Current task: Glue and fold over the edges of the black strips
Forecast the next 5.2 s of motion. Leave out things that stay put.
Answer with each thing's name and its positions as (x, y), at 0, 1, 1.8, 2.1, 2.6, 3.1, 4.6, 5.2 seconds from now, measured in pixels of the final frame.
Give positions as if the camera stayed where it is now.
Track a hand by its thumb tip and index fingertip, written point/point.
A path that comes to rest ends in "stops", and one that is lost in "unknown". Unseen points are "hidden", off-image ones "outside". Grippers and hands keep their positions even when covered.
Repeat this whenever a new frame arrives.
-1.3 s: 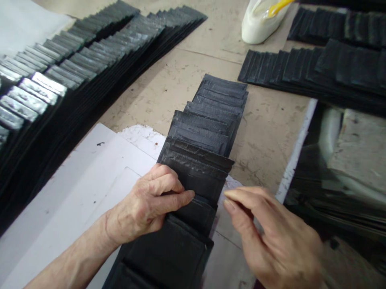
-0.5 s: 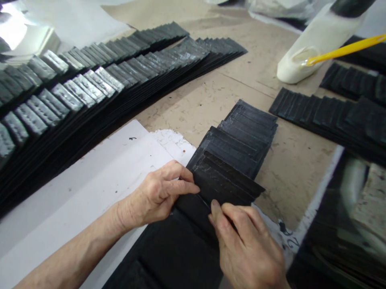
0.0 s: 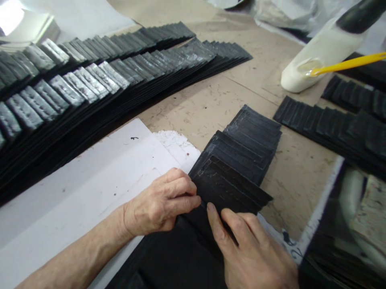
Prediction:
black strip: (199, 222) (178, 221) (188, 228) (195, 230) (200, 243) (207, 255) (228, 264) (228, 264)
black strip: (224, 197) (224, 197) (224, 197) (224, 197) (224, 197) (224, 197) (227, 217) (223, 214)
left hand: (187, 204)/(203, 204) (180, 196)/(177, 198) (181, 194)/(175, 195) (188, 200)/(185, 189) (190, 204)/(191, 212) (197, 218)/(193, 224) (215, 209)/(230, 205) (216, 209)/(228, 206)
right hand: (230, 229)/(210, 208) (206, 219)/(190, 190) (219, 218)/(214, 204) (216, 216)/(219, 225) (204, 218)/(204, 222) (208, 225)/(215, 239) (247, 202)/(254, 201) (248, 202)/(249, 185)

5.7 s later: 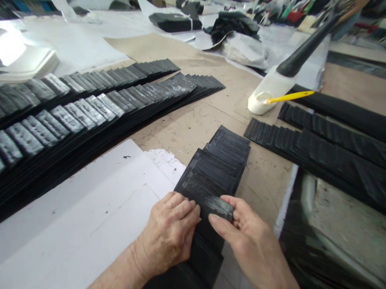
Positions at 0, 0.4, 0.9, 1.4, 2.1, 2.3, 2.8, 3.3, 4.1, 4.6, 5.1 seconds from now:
black strip: (206, 221) (207, 221) (208, 221) (204, 221) (201, 217) (201, 217) (201, 216) (193, 211) (193, 214) (191, 217) (204, 217)
left hand: (196, 218)/(203, 217) (196, 222)/(202, 217) (196, 217)/(203, 214) (203, 195)/(211, 192) (198, 203)/(210, 198) (198, 205)/(209, 199) (194, 196)/(210, 197) (186, 195)/(198, 191) (175, 215)/(193, 201) (178, 212)/(189, 209) (180, 208)/(197, 205)
right hand: (215, 207)/(219, 199) (199, 195)/(191, 174) (218, 206)/(215, 198) (222, 205)/(216, 201) (221, 218)/(213, 202) (223, 221)/(214, 205) (221, 217)/(212, 201) (223, 218)/(206, 196) (220, 218)/(194, 187) (210, 205)/(186, 185) unknown

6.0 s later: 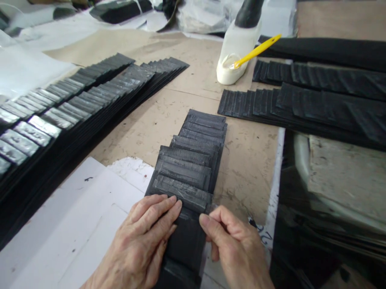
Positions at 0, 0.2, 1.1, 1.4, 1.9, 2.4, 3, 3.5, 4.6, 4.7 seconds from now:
black strip: (187, 239) (189, 254) (169, 249) stops
black strip: (183, 193) (184, 199) (181, 212) (180, 213) (181, 212) (181, 213) (184, 216) (186, 215) (169, 207) (168, 206)
left hand: (167, 225)/(182, 205) (169, 238)/(182, 214) (166, 189)/(182, 192) (161, 195)/(181, 195) (160, 193)/(184, 190) (162, 199)/(183, 194) (159, 198)/(182, 195) (160, 198)/(182, 195) (145, 190)/(165, 187) (145, 191)/(164, 188)
right hand: (203, 213)/(211, 241) (212, 213)/(213, 207) (201, 202)/(189, 198) (201, 207)/(186, 198) (200, 204)/(185, 193) (200, 208)/(185, 198) (210, 219)/(194, 206) (225, 220)/(210, 207) (193, 207)/(177, 192) (192, 207)/(175, 191)

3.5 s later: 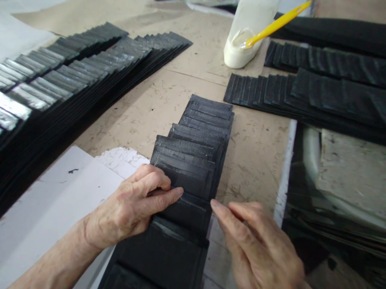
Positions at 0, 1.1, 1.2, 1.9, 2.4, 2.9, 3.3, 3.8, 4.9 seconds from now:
black strip: (186, 214) (163, 205) (162, 204) (151, 201) (147, 199) (141, 196) (140, 197) (179, 219) (195, 235)
left hand: (157, 195)/(183, 193) (139, 186)/(163, 183) (140, 187)/(162, 184) (147, 228)/(165, 219) (146, 227)/(164, 214) (150, 229)/(161, 208) (151, 238)/(162, 209) (152, 238)/(164, 213) (178, 218)/(198, 202)
right hand: (232, 221)/(215, 207) (195, 207)/(177, 189) (195, 207)/(175, 188) (173, 200)/(155, 181) (170, 195)/(147, 177) (163, 198)/(146, 178) (163, 195)/(141, 184) (236, 210)/(227, 202) (212, 219)/(209, 204)

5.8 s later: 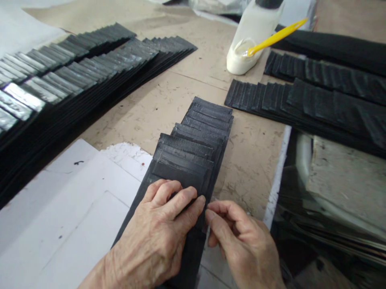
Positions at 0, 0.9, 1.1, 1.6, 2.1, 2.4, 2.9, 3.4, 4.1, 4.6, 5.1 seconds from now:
black strip: (196, 237) (185, 218) (182, 209) (182, 216) hidden hidden hidden hidden hidden hidden hidden
black strip: (180, 172) (180, 172) (180, 172) (177, 179) (186, 182) (182, 184) (181, 184) (177, 186) (181, 187) (184, 186) (181, 183)
left hand: (184, 220)/(206, 201) (169, 209)/(182, 189) (159, 205)/(163, 183) (162, 206)/(164, 191) (182, 161)/(184, 157) (178, 159)/(175, 156) (175, 158)/(182, 153) (166, 159)/(184, 159) (165, 162)/(185, 160) stops
right hand: (208, 210)/(206, 216) (205, 211)/(201, 197) (210, 209)/(207, 199) (197, 168)/(200, 158) (198, 164)/(193, 164) (201, 161)/(194, 163) (199, 162)/(189, 159) (199, 169)/(189, 161) (205, 176)/(196, 168) (225, 173)/(222, 164) (212, 171)/(196, 165)

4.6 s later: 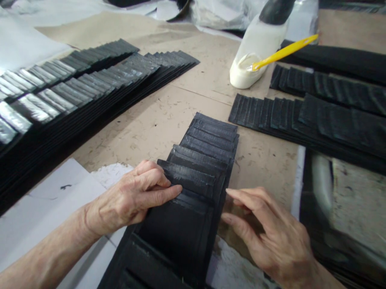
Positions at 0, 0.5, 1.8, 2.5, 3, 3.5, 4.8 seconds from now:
black strip: (181, 225) (177, 223) (147, 210) (144, 210) (152, 212) (142, 213) (150, 209)
left hand: (160, 198)/(184, 191) (159, 195)/(182, 191) (129, 183)/(145, 179) (135, 186)/(136, 187) (148, 197)/(138, 192) (137, 193)/(135, 191) (137, 193)/(135, 195)
right hand: (230, 209)/(227, 197) (214, 211)/(196, 201) (174, 199)/(155, 182) (171, 200)/(154, 178) (157, 180)/(158, 182) (149, 182)/(149, 190) (162, 180)/(171, 198)

